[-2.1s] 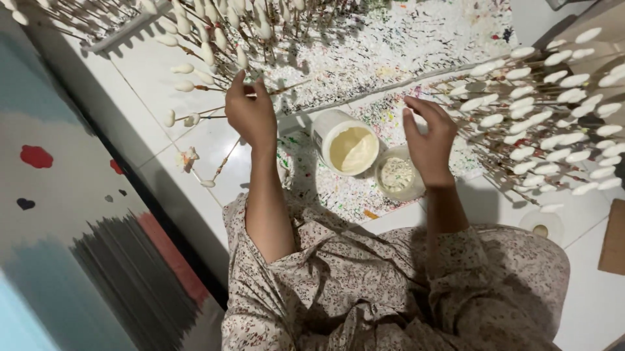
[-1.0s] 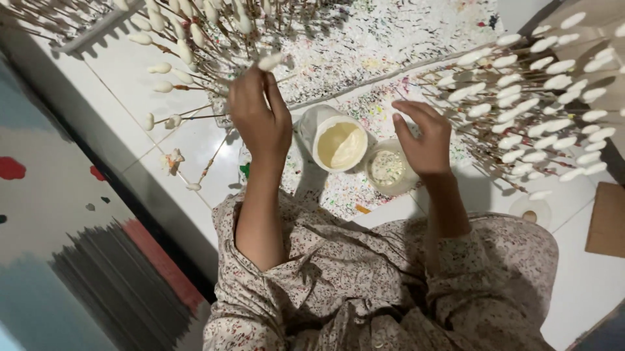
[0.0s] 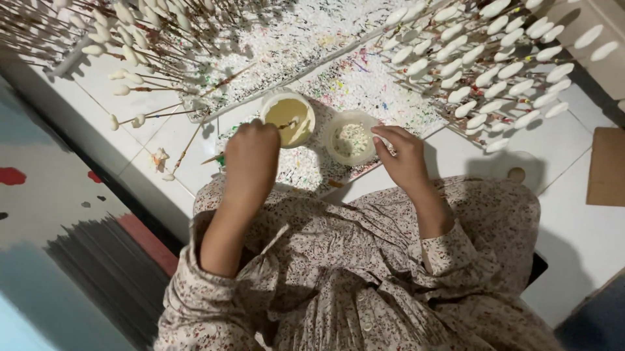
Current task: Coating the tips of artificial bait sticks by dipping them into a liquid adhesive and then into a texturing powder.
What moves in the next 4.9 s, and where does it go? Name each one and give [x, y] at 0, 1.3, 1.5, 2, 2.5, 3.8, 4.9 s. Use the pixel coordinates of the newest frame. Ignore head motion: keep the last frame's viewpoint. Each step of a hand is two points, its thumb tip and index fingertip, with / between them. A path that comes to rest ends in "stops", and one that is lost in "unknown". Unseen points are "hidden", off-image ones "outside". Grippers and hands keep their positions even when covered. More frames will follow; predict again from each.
bait stick with white tip: [280, 128] [282, 129] [272, 140] [269, 140] [261, 145] [260, 148] [267, 144]
left hand: [257, 141]/[265, 142] [260, 141]/[264, 144] [254, 161]/[254, 158] [251, 169]/[253, 163] [252, 177]/[253, 174] [249, 178]/[249, 176] [256, 170]/[259, 170]

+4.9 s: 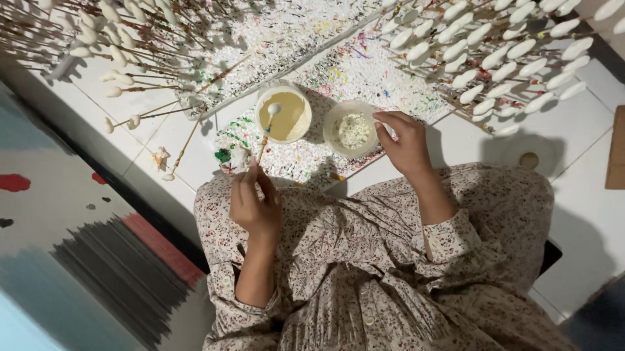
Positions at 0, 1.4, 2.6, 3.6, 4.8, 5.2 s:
left hand: [255, 166]/[257, 165] [250, 162]/[252, 161] [273, 120]/[278, 125] [241, 172]/[242, 161] [247, 182]/[247, 170] [249, 179]/[248, 172]

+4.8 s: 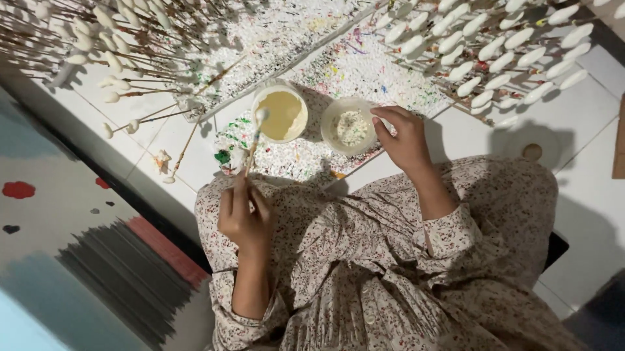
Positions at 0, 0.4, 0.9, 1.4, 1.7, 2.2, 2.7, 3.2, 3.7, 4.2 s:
bait stick with white tip: [255, 143] [255, 142] [259, 138] [263, 137] [262, 140] [263, 134] [264, 134] [285, 144] [320, 145] [419, 126]
left hand: [247, 181]/[246, 169] [249, 178]/[248, 171] [249, 176]/[247, 165] [258, 172]/[255, 162] [249, 176]/[248, 164] [244, 171]/[244, 161] [241, 166]/[243, 160] [256, 170]/[254, 169] [281, 143]/[278, 143] [370, 117]/[364, 133]
right hand: [376, 119]/[370, 113] [375, 119]/[371, 113] [376, 118]/[371, 112] [377, 118]/[372, 112] [377, 120]/[371, 113] [378, 118]/[373, 112] [378, 118]/[374, 111] [382, 116]/[376, 109] [391, 117]/[386, 110] [399, 124]/[396, 108]

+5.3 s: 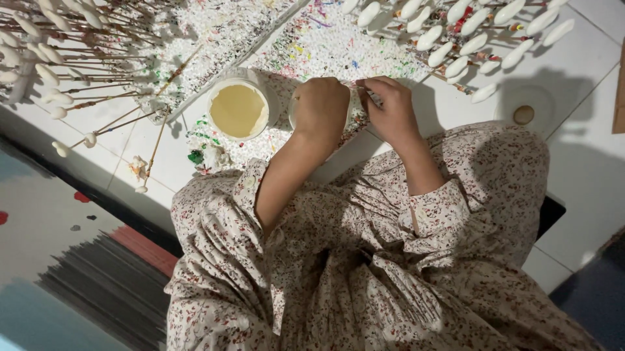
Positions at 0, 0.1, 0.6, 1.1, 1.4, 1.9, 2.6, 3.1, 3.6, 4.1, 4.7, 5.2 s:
bait stick with white tip: hidden hidden [301, 129] [298, 119] [298, 116] [300, 109] [297, 108] [301, 107] [328, 112] [347, 104] [402, 43] [397, 42]
left hand: [318, 101]/[328, 107] [317, 99]/[329, 107] [281, 147]/[282, 152] [287, 141]/[286, 135] [288, 139]/[286, 135] [286, 135]/[286, 132] [285, 134]/[285, 131] [291, 141]/[290, 130] [315, 139]/[314, 135] [284, 129]/[283, 127] [254, 106]/[255, 103] [252, 97]/[253, 93]
right hand: [362, 92]/[356, 84] [363, 90]/[356, 82] [360, 93]/[354, 86] [362, 95]/[356, 88] [367, 97]/[362, 90] [365, 102]/[359, 95] [363, 104]/[357, 96] [362, 106]/[358, 95] [325, 116]/[325, 111] [354, 100]/[354, 97] [382, 43]/[381, 46] [380, 45]/[379, 44]

